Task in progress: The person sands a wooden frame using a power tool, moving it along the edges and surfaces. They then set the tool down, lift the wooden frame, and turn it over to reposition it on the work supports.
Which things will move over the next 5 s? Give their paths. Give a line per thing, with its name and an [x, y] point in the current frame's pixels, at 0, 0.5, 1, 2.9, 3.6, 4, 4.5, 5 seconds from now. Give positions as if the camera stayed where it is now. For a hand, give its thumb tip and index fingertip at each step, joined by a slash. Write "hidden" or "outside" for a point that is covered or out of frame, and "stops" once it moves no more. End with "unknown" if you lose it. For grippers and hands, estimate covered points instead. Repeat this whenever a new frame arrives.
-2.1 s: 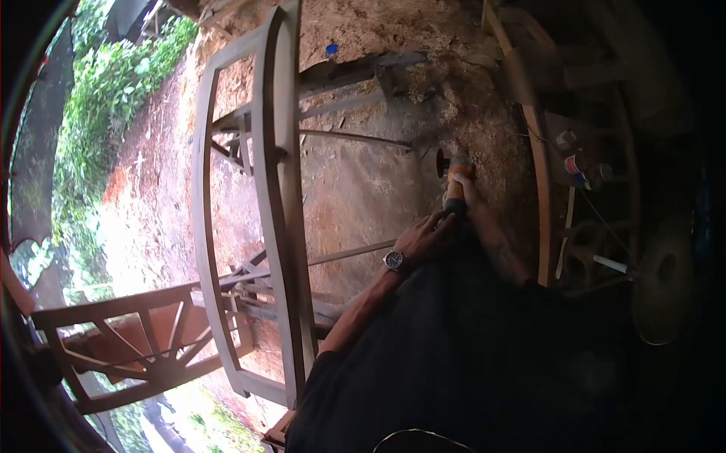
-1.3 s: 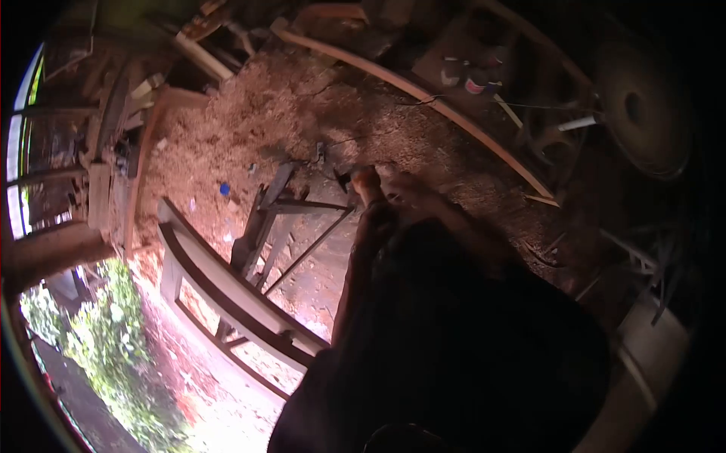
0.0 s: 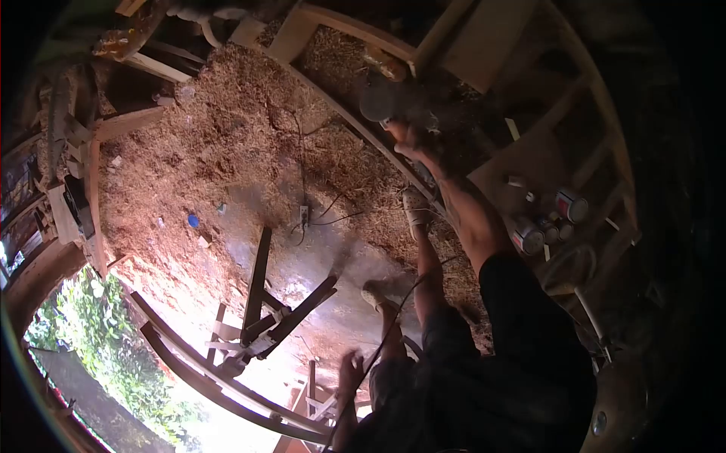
orange angle grinder with sanding disc: [397, 128] [364, 106] [369, 119] hidden hidden hidden hidden hidden
long curved wooden slat: [216, 393] [216, 393] [216, 393] [216, 393] [216, 393] [216, 393] [299, 406] [303, 415]
left hand: [362, 357]/[356, 350] [388, 372]/[384, 375] [391, 379]/[389, 378] [292, 449]/[285, 439] [400, 397]/[403, 393] [394, 411]/[393, 408] [348, 438]/[349, 433] [327, 439]/[329, 431]
right hand: [397, 153]/[393, 129] [375, 117]/[375, 110] [423, 181]/[423, 183] outside [297, 394]/[297, 391] [299, 415]/[300, 410] [264, 433]/[258, 434] [256, 424]/[255, 425]

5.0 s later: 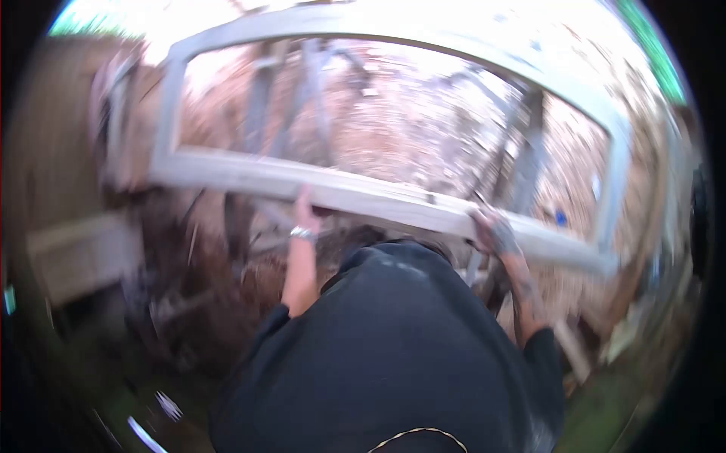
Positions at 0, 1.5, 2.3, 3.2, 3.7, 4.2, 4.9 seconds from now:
long curved wooden slat: [380, 195] [353, 141] [415, 145] [412, 128] [415, 123] [369, 114] [381, 113]
left hand: [304, 185]/[313, 183] [286, 126]/[272, 162] [281, 132]/[295, 134] [263, 120]/[281, 117] [271, 117]/[291, 122] [337, 188]/[302, 168] [336, 208]/[302, 188]
right hand: [470, 236]/[472, 214] [434, 152]/[438, 144] [480, 171]/[485, 140] [487, 155]/[490, 128] [488, 147]/[494, 123] [481, 146]/[486, 110] [486, 164]/[492, 135]

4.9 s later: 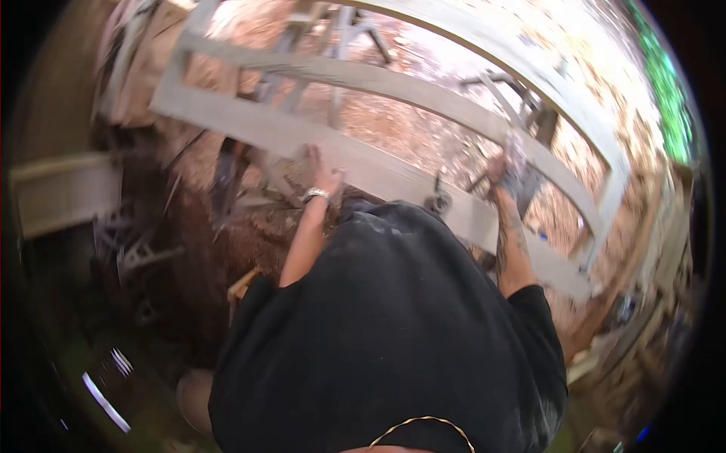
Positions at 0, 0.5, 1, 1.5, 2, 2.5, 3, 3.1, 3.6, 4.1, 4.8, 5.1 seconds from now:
long curved wooden slat: [408, 91] [439, 99] [439, 99] [439, 99] [439, 99] [439, 99] [402, 95] [403, 95] [409, 97] [413, 97] stops
left hand: [343, 170]/[313, 144] [338, 172]/[316, 143] [320, 179]/[318, 148] [319, 179]/[317, 147] [331, 162]/[318, 142] [306, 94]/[306, 102] [320, 69]/[321, 72] [325, 70]/[325, 73] [329, 70]/[330, 74] stops
right hand: [498, 159]/[510, 135] [488, 255]/[502, 258] [435, 285]/[440, 286] [499, 243]/[499, 243] [511, 196]/[509, 200] [544, 186]/[532, 177] [555, 173]/[546, 166] [557, 175]/[548, 169] stops

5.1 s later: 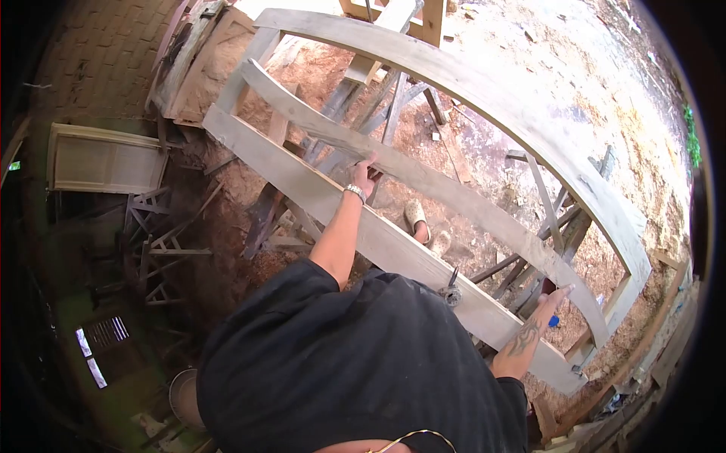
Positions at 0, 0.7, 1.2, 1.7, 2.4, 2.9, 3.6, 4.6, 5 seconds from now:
long curved wooden slat: [450, 195] [454, 194] [474, 194] [474, 194] [474, 194] [474, 194] [428, 166] [431, 174] [431, 174]
left hand: [374, 152]/[373, 153] [369, 188]/[359, 175] [356, 253]/[334, 227] [351, 255]/[337, 226] [322, 313]/[324, 311] [321, 293]/[323, 292] [309, 141]/[340, 147] [286, 166]/[260, 141] [287, 165]/[265, 139]
right hand: [574, 284]/[566, 273] [569, 281]/[557, 277] [511, 298]/[512, 296] [506, 315]/[511, 313] [456, 345]/[466, 344] [492, 312]/[495, 309] [451, 290]/[451, 284] [393, 267]/[415, 268] [392, 268]/[415, 271]

